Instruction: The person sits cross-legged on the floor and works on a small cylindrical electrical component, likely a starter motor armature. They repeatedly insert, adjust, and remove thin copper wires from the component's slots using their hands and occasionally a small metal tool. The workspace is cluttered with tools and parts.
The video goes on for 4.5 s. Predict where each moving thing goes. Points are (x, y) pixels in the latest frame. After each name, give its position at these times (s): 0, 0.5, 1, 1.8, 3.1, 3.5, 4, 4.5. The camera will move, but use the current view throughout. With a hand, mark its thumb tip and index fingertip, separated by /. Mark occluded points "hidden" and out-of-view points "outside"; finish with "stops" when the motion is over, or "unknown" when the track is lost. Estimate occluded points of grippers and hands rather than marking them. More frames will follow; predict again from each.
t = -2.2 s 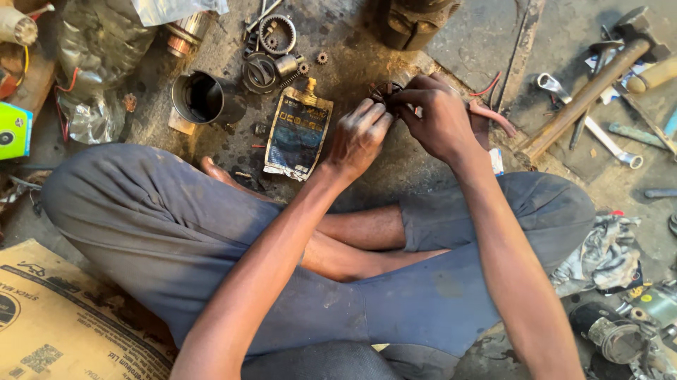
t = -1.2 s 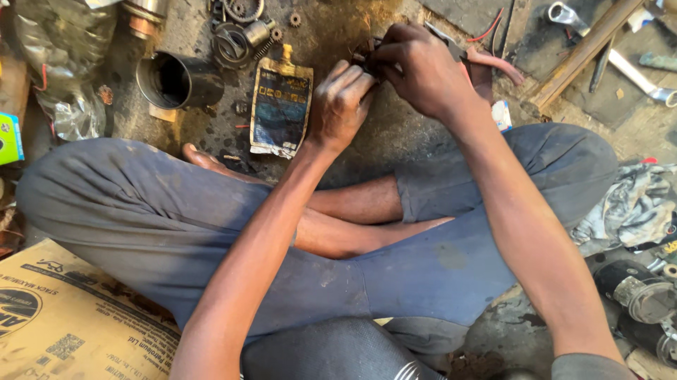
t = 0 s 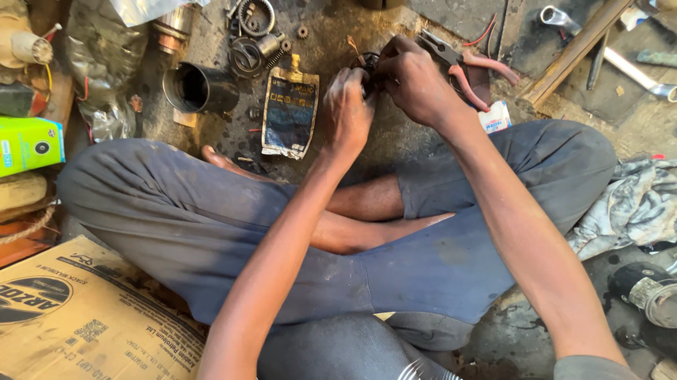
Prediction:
round motor brush holder with copper leads: (370, 72) (375, 71) (386, 78) hidden (399, 89) (387, 94) (384, 75) (385, 90)
left hand: (373, 91)/(364, 77) (367, 79)/(366, 71) (379, 77)/(382, 61) unknown
right hand: (387, 84)/(377, 76) (390, 85)/(375, 75) (394, 85)/(396, 77) (364, 90)/(376, 92) (394, 93)/(408, 64) (395, 84)/(398, 74) (414, 87)/(405, 79) (394, 80)/(391, 78)

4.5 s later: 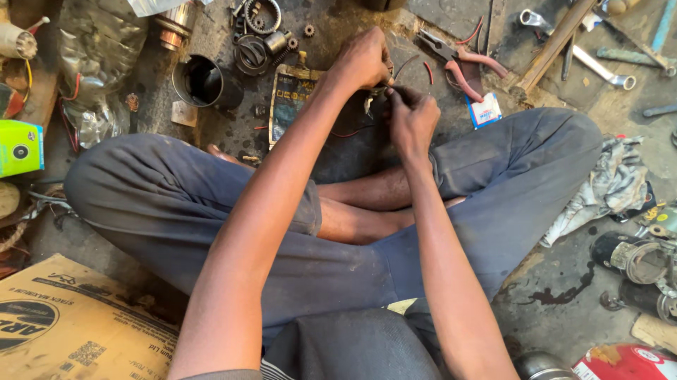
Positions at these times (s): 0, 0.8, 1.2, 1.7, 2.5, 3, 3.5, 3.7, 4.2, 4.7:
round motor brush holder with copper leads: (381, 90) (382, 79) (378, 75) (382, 74) (382, 75) (379, 68) (376, 71) (374, 71) stops
left hand: (397, 71)/(388, 48) (397, 71)/(394, 54) (397, 70)/(400, 51) (398, 69)/(395, 50) (397, 70)/(394, 52) (397, 80)/(395, 60) (392, 76)/(394, 59) (389, 78)/(394, 60) (371, 93)/(385, 71) (375, 94)/(378, 70)
right hand: (391, 80)/(388, 78) (387, 82)/(390, 77) (397, 74)/(389, 75) (390, 75)/(386, 69) (389, 78)/(385, 74) (410, 93)/(412, 78) (383, 77)/(375, 77) (392, 79)/(381, 79) (383, 96)/(383, 79) (386, 96)/(388, 85)

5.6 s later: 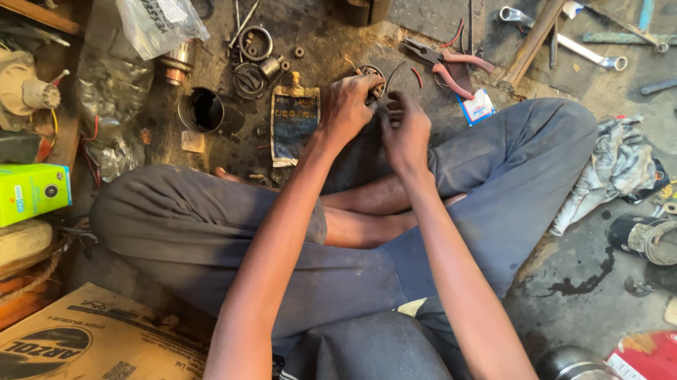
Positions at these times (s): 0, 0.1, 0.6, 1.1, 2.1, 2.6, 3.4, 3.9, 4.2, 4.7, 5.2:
left hand: (378, 99)/(381, 77) (375, 97)/(382, 78) (376, 100)/(385, 80) (376, 98)/(383, 78) (377, 99)/(383, 79) (376, 99)/(378, 80) (377, 97)/(381, 65) (375, 95)/(381, 80) (373, 106)/(374, 82) (374, 114)/(370, 93) (370, 110)/(380, 85)
right hand: (384, 107)/(390, 86) (382, 99)/(382, 89) (396, 88)/(386, 95) (383, 89)/(382, 91) (387, 90)/(378, 94) (381, 99)/(381, 92) (386, 100)/(387, 92) (383, 85)/(373, 92) (429, 90)/(419, 89) (418, 103)/(413, 98) (393, 115)/(390, 100)

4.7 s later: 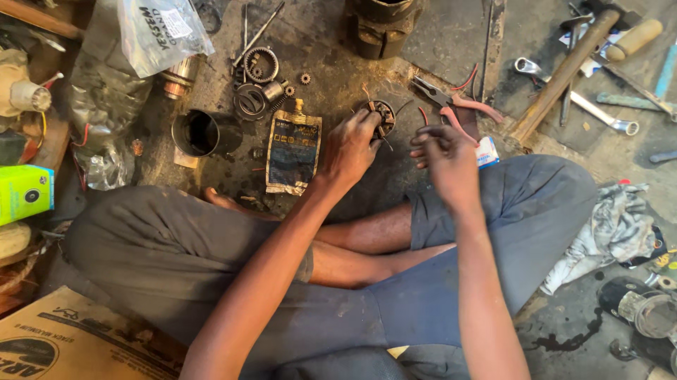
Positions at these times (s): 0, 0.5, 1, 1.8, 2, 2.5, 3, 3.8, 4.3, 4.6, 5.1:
round motor brush holder with copper leads: (379, 118) (383, 116) (384, 106) (384, 106) (386, 104) (385, 104) (385, 103) (383, 104) (381, 108) (381, 116) (374, 124)
left hand: (377, 141)/(376, 120) (373, 136)/(387, 114) (380, 118)/(392, 98) (394, 124)/(395, 102) (391, 116)/(395, 96) (402, 117)/(401, 93) (394, 113)/(394, 89) (395, 114)/(392, 87) (385, 132)/(380, 105) (379, 142)/(381, 126) (385, 155)/(379, 138)
right hand: (423, 138)/(419, 131) (397, 145)/(396, 130) (403, 124)/(401, 117) (417, 121)/(412, 122) (401, 120)/(402, 110) (411, 118)/(403, 125) (399, 115)/(398, 119) (405, 111)/(398, 122) (501, 161)/(496, 161) (478, 175)/(476, 171) (399, 159)/(399, 148)

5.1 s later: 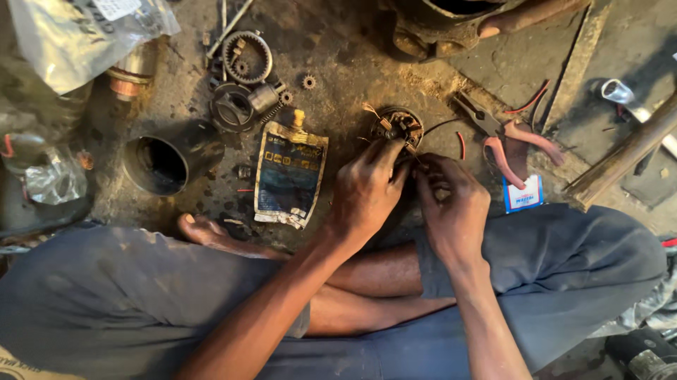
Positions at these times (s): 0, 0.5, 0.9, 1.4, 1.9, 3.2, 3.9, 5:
round motor brush holder with copper leads: (398, 131) (403, 127) (408, 119) (414, 108) (394, 128) stops
red-handled long-nose pliers: (497, 132) (497, 132) (497, 132) (497, 132) (497, 132) (616, 74) (583, 57) (575, 85)
left hand: (405, 164)/(401, 143) (412, 153)/(404, 144) (416, 140)/(407, 130) (417, 124)/(424, 100) (242, 153)/(231, 126) (325, 324)/(292, 273) (347, 316)/(323, 275) (428, 136)/(421, 136)
right hand: (422, 173)/(424, 159) (427, 153)/(424, 151) (452, 136)/(440, 149) (431, 129)/(419, 137) (579, 252)/(675, 233) (599, 85)/(628, 82) (539, 73)/(551, 70) (451, 154)/(437, 142)

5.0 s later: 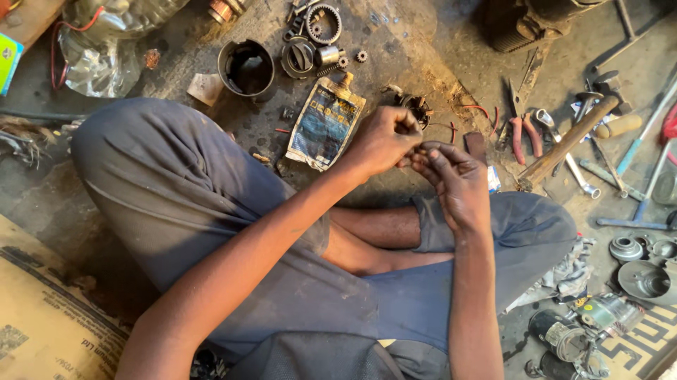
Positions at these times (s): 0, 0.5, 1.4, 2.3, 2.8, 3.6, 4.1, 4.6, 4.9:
short thin copper wire: (419, 146) (422, 153) (426, 154) (437, 158) (423, 176) (415, 184) (413, 181) (439, 180) (427, 185)
left hand: (422, 137)/(415, 138) (421, 125)/(424, 151) (421, 148)/(411, 163) (429, 164)/(422, 171) (426, 162)/(417, 175) (423, 166)/(410, 181) (416, 169)/(404, 182) (424, 177)/(412, 191) (426, 170)/(417, 184)
right hand: (437, 153)/(426, 145) (427, 164)/(440, 123) (442, 162)/(437, 155) (452, 166)/(438, 170) (437, 175)/(430, 189) (428, 188)/(421, 194) (437, 194)/(450, 166) (466, 184)/(454, 190) (436, 191)/(427, 199)

